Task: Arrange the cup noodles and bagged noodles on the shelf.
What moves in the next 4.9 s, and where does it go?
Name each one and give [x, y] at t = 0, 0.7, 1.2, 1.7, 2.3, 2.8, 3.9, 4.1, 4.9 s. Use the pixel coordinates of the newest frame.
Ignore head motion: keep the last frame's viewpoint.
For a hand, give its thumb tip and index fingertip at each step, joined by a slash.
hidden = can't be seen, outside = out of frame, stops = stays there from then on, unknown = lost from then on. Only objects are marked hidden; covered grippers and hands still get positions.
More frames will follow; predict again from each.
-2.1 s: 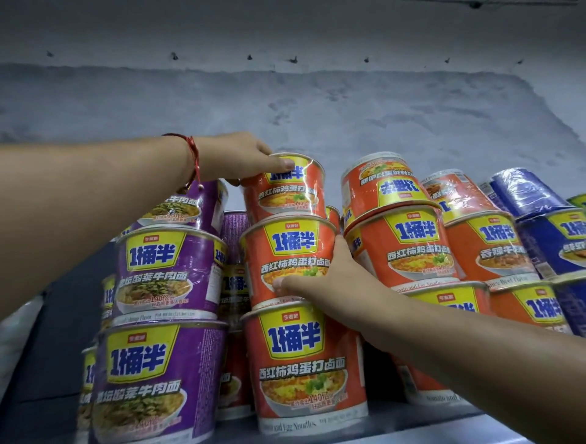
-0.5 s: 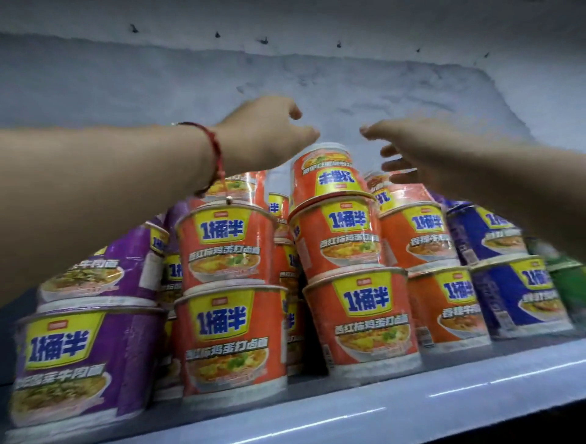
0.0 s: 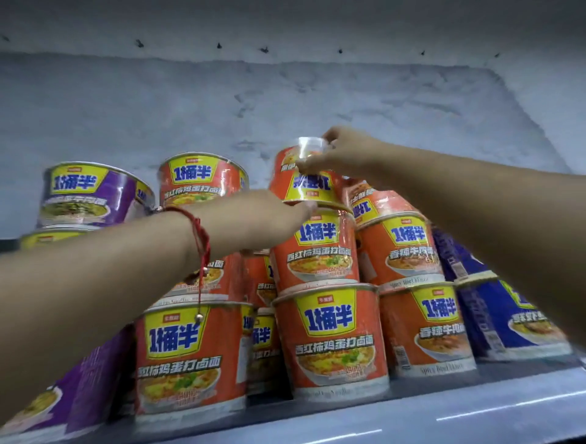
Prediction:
red tomato egg noodle cup: [309, 174] [311, 169] [314, 182] [299, 180] [296, 180] [304, 173] stops
orange spicy beef noodle cup: [377, 203] [377, 203] [377, 203] [377, 203] [377, 203] [377, 203] [418, 158] [418, 153] [391, 189]
left hand: [321, 199]/[275, 236] [336, 151]/[310, 149] [342, 170]/[274, 148] [326, 179]/[253, 162] [321, 177]/[248, 174] [341, 190]/[325, 153] [462, 110]/[414, 140] [462, 103]/[404, 125] [419, 167]/[389, 172]
right hand: [293, 167]/[317, 148] [338, 187]/[352, 198] [307, 249]/[338, 234] [307, 255]/[321, 240] [296, 259]/[304, 251] [393, 164]/[408, 164] [453, 133]/[447, 153] [447, 158]/[438, 167] [412, 236]/[417, 233]

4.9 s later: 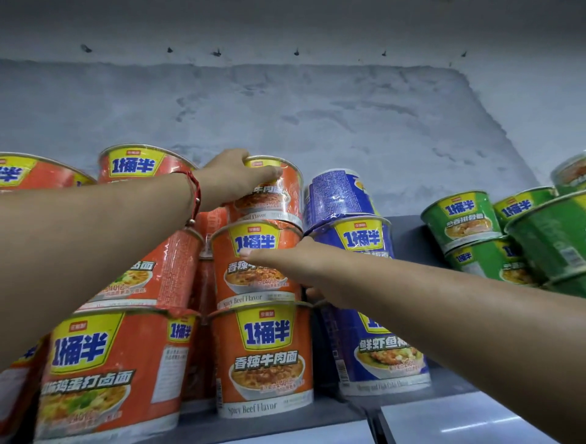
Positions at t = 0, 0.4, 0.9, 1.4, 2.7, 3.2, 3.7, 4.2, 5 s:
orange spicy beef noodle cup: [266, 192] [265, 192] [258, 188] [260, 187] [239, 192] stops
orange spicy beef noodle cup: [256, 263] [255, 261] [258, 258] [262, 260] [239, 258] stops
blue shrimp noodle cup: [338, 198] [338, 198] [338, 198] [338, 198] [352, 143] [357, 162] [337, 191] [330, 188] [336, 187]
left hand: [284, 166]/[259, 173] [282, 167]/[256, 173] [277, 168]/[249, 162] [270, 222]/[265, 183] [370, 187]/[346, 151] [385, 152]/[367, 138] [365, 187]/[346, 179] [332, 183]/[328, 173] [365, 184]/[322, 174]
right hand: [231, 247]/[293, 241] [221, 259]/[270, 242] [227, 260]/[263, 243] [228, 264]/[260, 245] [384, 119]/[368, 154] [396, 156]/[385, 205] [379, 267]/[362, 276] [372, 269]/[359, 281] [381, 304]/[372, 298]

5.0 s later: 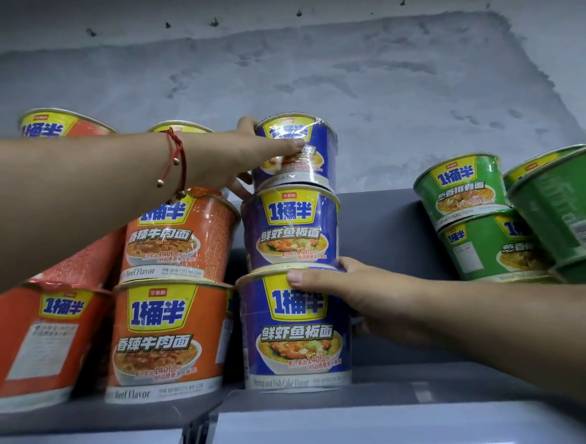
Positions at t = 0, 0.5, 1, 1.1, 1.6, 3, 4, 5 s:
blue shrimp noodle cup: [294, 154] [297, 155] [293, 160] [292, 161] [283, 164] stops
green pork rib noodle cup: [554, 206] [554, 206] [554, 206] [554, 206] [554, 206] outside outside outside
left hand: [305, 144]/[268, 137] [330, 174]/[258, 122] [316, 169]/[253, 137] [316, 169]/[253, 142] [474, 185]/[424, 131] outside outside outside
right hand: [289, 286]/[292, 279] [305, 226]/[296, 260] [308, 169]/[309, 183] [306, 171]/[306, 184] [466, 98]/[459, 115] outside outside outside

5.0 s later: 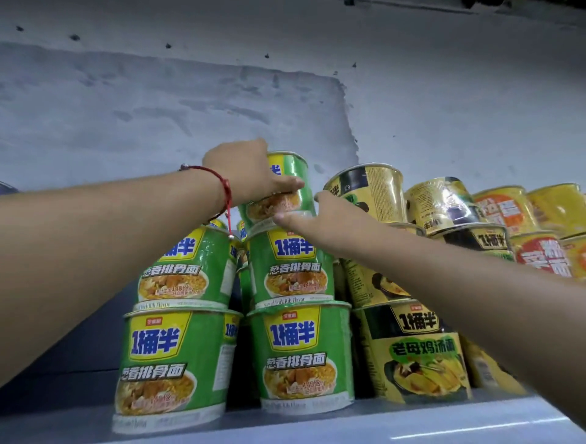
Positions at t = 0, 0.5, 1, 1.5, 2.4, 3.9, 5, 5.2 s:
green pork rib noodle cup: [277, 189] [287, 196] stops
yellow and black chicken noodle cup: [366, 194] [366, 194] [366, 194] [366, 194] [370, 195] [379, 198] [391, 198] [391, 198]
left hand: [306, 177]/[262, 165] [287, 185]/[264, 171] [304, 183]/[263, 176] [295, 188]/[260, 180] [381, 171]/[360, 145] [393, 179]/[372, 177] [513, 257]/[489, 259] [516, 240]/[489, 249]
right hand: [272, 214]/[314, 198] [272, 272]/[336, 223] [270, 267]/[344, 227] [272, 272]/[336, 226] [351, 188]/[408, 154] [385, 266]/[429, 234] [466, 178]/[462, 171] [456, 193]/[449, 184]

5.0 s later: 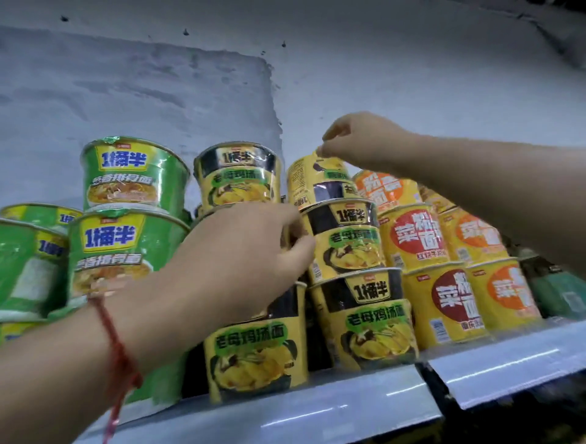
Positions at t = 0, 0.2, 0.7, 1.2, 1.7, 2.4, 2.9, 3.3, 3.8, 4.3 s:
yellow and black chicken noodle cup: [320, 181] [323, 179] [362, 131] [350, 150] [332, 174] [321, 177] [322, 174] [314, 177] stops
yellow noodle cup with orange circle: [386, 190] [386, 190] [386, 190] [386, 190] [386, 190] [386, 190] [386, 190] [386, 190] [394, 185] [414, 184]
left hand: [316, 231]/[306, 235] [340, 212]/[325, 224] [405, 179]/[368, 122] [379, 128]/[366, 117] [335, 148]/[340, 139] [365, 170]/[339, 149] [361, 166]/[333, 142] [412, 187]/[404, 158] [405, 159]/[390, 141] [396, 153]/[383, 155]
right hand: [315, 150]/[322, 143] [323, 168]/[329, 160] [387, 99]/[374, 128] [383, 161]/[376, 194] [350, 233]/[363, 218] [345, 243]/[366, 218] [345, 245]/[358, 221] [400, 179]/[406, 194] [377, 184]/[388, 159] [436, 176]/[432, 163]

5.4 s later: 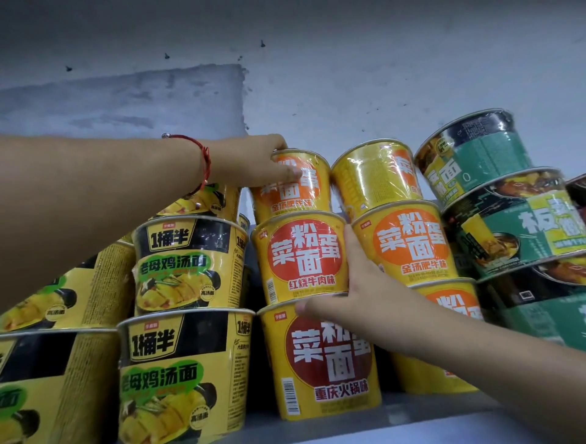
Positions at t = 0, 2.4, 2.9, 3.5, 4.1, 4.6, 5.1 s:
yellow noodle cup with orange circle: [291, 186] [319, 183] stops
left hand: [304, 168]/[288, 151] [404, 161]/[377, 161] [402, 160]/[376, 152] [435, 195]/[416, 180] [417, 200]/[404, 198] [445, 157]/[418, 149] [564, 116]/[477, 131]
right hand: [294, 302]/[343, 217] [383, 269]/[440, 200] [389, 269]/[438, 196] [400, 285]/[434, 207] [413, 318]/[423, 226] [481, 221]/[467, 222] [545, 164]/[532, 149]

